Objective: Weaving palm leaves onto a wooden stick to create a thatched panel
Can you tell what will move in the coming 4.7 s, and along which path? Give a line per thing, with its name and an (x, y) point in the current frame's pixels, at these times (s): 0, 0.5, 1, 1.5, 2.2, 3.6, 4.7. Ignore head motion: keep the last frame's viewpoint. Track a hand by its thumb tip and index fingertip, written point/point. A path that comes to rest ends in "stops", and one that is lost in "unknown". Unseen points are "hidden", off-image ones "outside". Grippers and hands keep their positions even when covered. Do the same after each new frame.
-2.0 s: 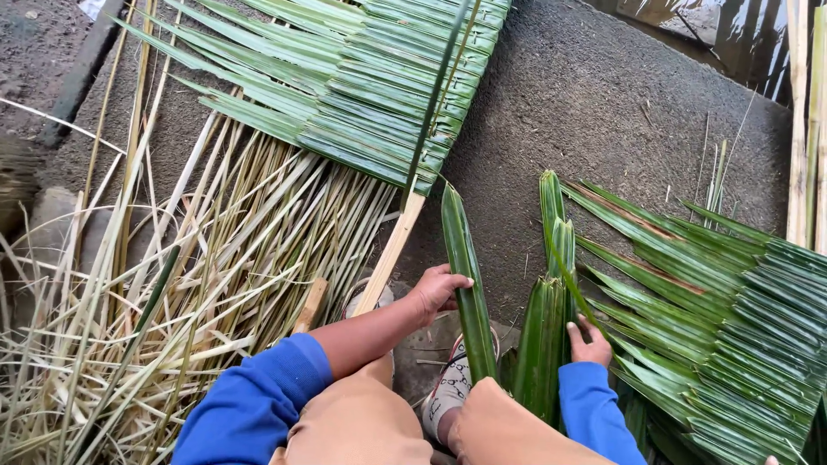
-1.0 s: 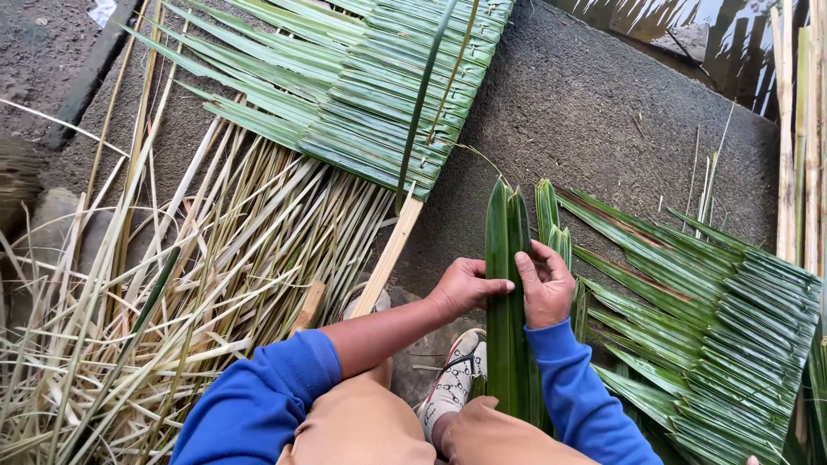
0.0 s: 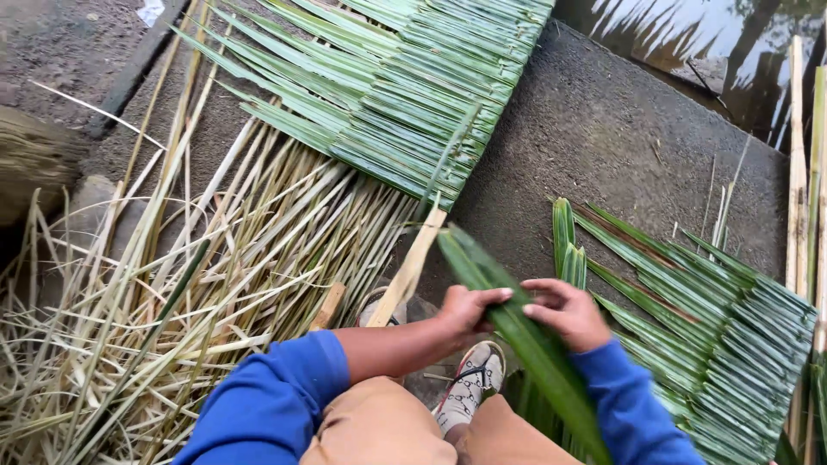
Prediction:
bunch of long green palm leaves: (530, 336) (600, 359) (477, 264) (444, 239) (441, 237) (445, 242) (445, 245)
left hand: (522, 291)/(502, 298) (578, 306)/(569, 308) (402, 216)/(393, 221) (375, 195)/(365, 203) (382, 190)/(371, 199) (401, 236)/(402, 216) (427, 219)/(417, 226)
right hand: (518, 315)/(522, 287) (599, 329)/(588, 304) (456, 244)/(453, 229) (447, 228)/(446, 214) stops

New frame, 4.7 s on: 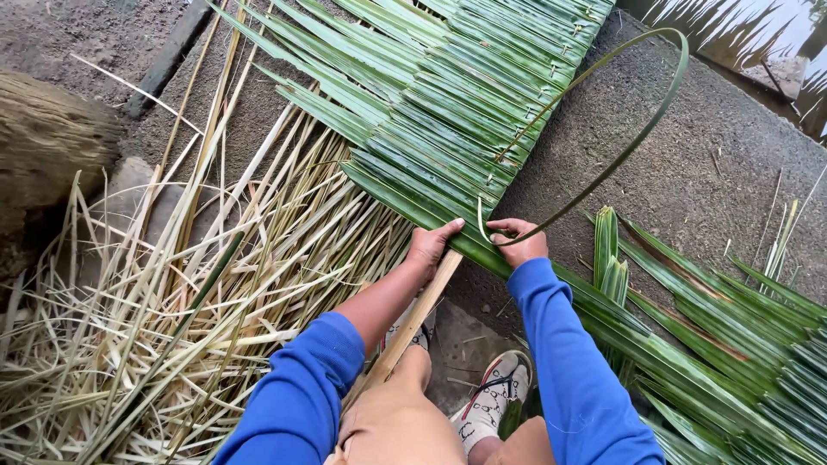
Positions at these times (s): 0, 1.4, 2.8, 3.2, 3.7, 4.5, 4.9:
bunch of long green palm leaves: (481, 252) (456, 233) (416, 200) (360, 142) (348, 186) (353, 182) (350, 180)
left hand: (465, 224)/(453, 230) (460, 226)/(448, 231) (432, 193)/(413, 189) (434, 179)/(407, 174) (395, 188)/(375, 201) (405, 180)/(387, 204) (457, 207)/(441, 213)
right hand: (487, 236)/(485, 222) (474, 229)/(478, 232) (470, 219)/(475, 225) (471, 219)/(478, 225) (472, 222)/(477, 229) (484, 229)/(481, 228) (482, 224)/(479, 224)

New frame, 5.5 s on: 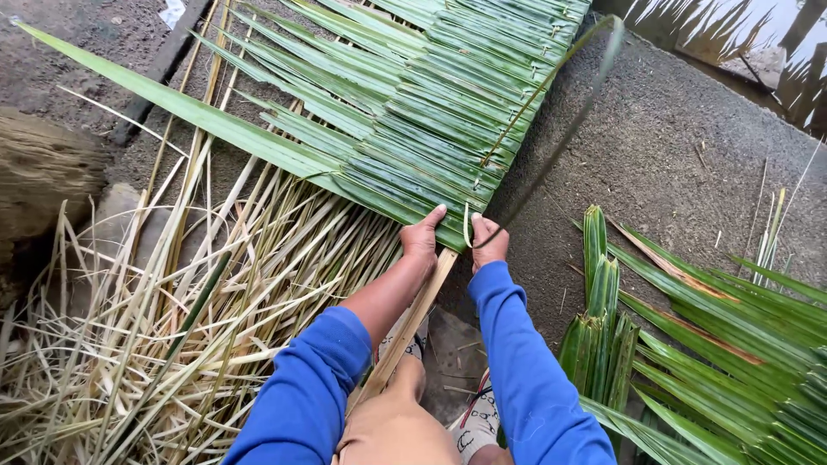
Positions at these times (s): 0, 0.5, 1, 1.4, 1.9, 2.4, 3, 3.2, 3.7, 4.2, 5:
thatched palm panel on wooden stick: (442, 114) (442, 114) (442, 105) (439, 107) (441, 107) (440, 107) (437, 106) (437, 107) (438, 98) stops
bunch of long green palm leaves: (346, 178) (344, 173) (340, 167) (339, 167) (338, 167) (340, 167) (339, 168) (338, 168) (330, 159) (329, 145) (329, 147)
long thin binding strip: (616, 32) (641, 40) (569, 85) (652, 263) (493, 229) (544, 285) (447, 335) (424, 305) (455, 287) (321, 100) (415, 181)
left hand: (450, 205)/(436, 214) (445, 205)/(430, 215) (445, 203)/(430, 215) (445, 202)/(431, 214) (446, 203)/(431, 215) (445, 202)/(430, 215) (445, 202)/(429, 216) (445, 203)/(431, 215) (442, 190)/(432, 202) (451, 167)/(439, 182) (451, 168)/(438, 182)
right hand: (472, 215)/(471, 219) (495, 174)/(502, 163) (494, 139)/(495, 137) (479, 202)/(477, 199) (472, 201)/(473, 198) (473, 200)/(473, 200) (464, 206)/(464, 206) (464, 206)/(465, 205) (460, 200)/(466, 200) (461, 198)/(462, 183) (450, 213)/(452, 211)

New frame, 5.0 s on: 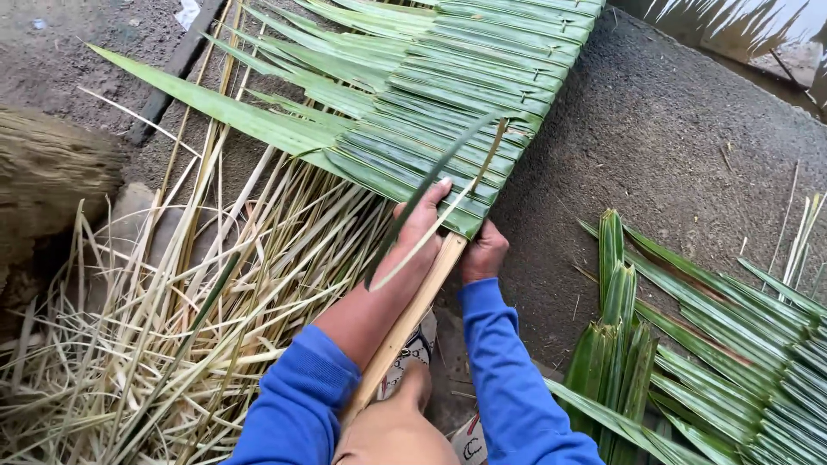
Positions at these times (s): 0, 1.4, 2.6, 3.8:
bunch of long green palm leaves: (336, 152) (337, 161) (344, 173) (344, 172)
long thin binding strip: (424, 187) (491, 192) (559, 231) hidden
left hand: (460, 175)/(447, 189) (452, 188)/(441, 203) (453, 210)/(440, 221) (451, 209)/(437, 223)
right hand: (459, 220)/(461, 219) (488, 223)/(497, 213) (468, 228)/(473, 227) unknown

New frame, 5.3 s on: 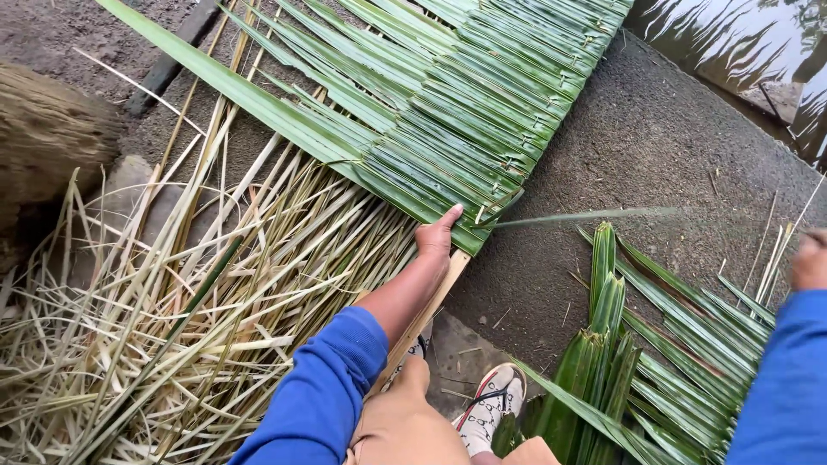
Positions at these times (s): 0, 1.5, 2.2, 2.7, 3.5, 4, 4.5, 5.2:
thatched palm panel on wooden stick: (465, 110) (468, 106) (468, 106) (457, 112) (458, 125) stops
bunch of long green palm leaves: hidden hidden hidden hidden hidden (582, 407) (566, 383) (567, 372)
long thin binding strip: hidden (571, 132) (567, 132) (481, 251) (695, 117) stops
left hand: (461, 206)/(439, 228) (477, 200)/(464, 204) (484, 207)/(478, 219) (481, 208)/(468, 214) (459, 223)/(443, 227) (483, 278)/(487, 273) (528, 349)/(534, 343) (559, 360)/(551, 333)

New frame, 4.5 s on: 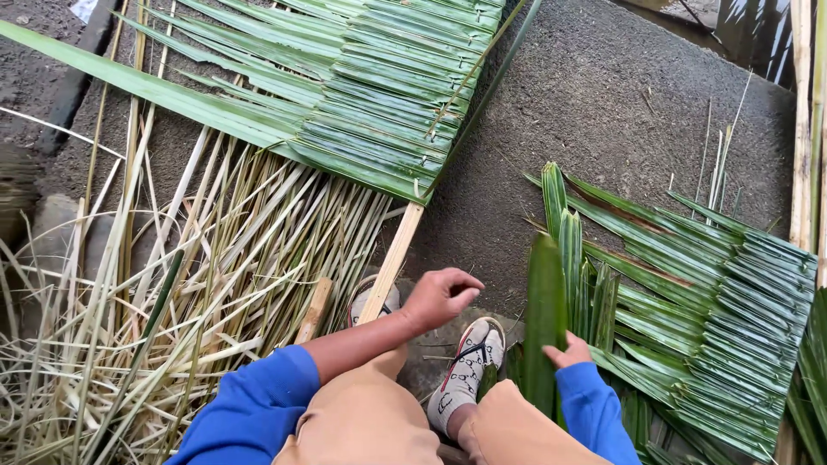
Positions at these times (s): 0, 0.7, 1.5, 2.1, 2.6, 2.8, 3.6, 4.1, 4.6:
bunch of long green palm leaves: (544, 323) (526, 308) (524, 304) (512, 303) (511, 318) (499, 285) (429, 235) (422, 234) (421, 234)
left hand: (477, 292)/(482, 285) (512, 297)/(504, 274) (521, 290)/(516, 284) (517, 277)/(508, 270) (472, 253)/(459, 261) (407, 229)/(396, 240) (343, 181)/(334, 193) (337, 181)/(328, 193) (360, 201)/(349, 205)
right hand: (546, 346)/(564, 332) (537, 311)/(538, 305) (534, 293)/(539, 286) (516, 300)/(525, 289) (507, 304)/(506, 268) (482, 269)/(473, 239) (423, 221)/(419, 206) stops

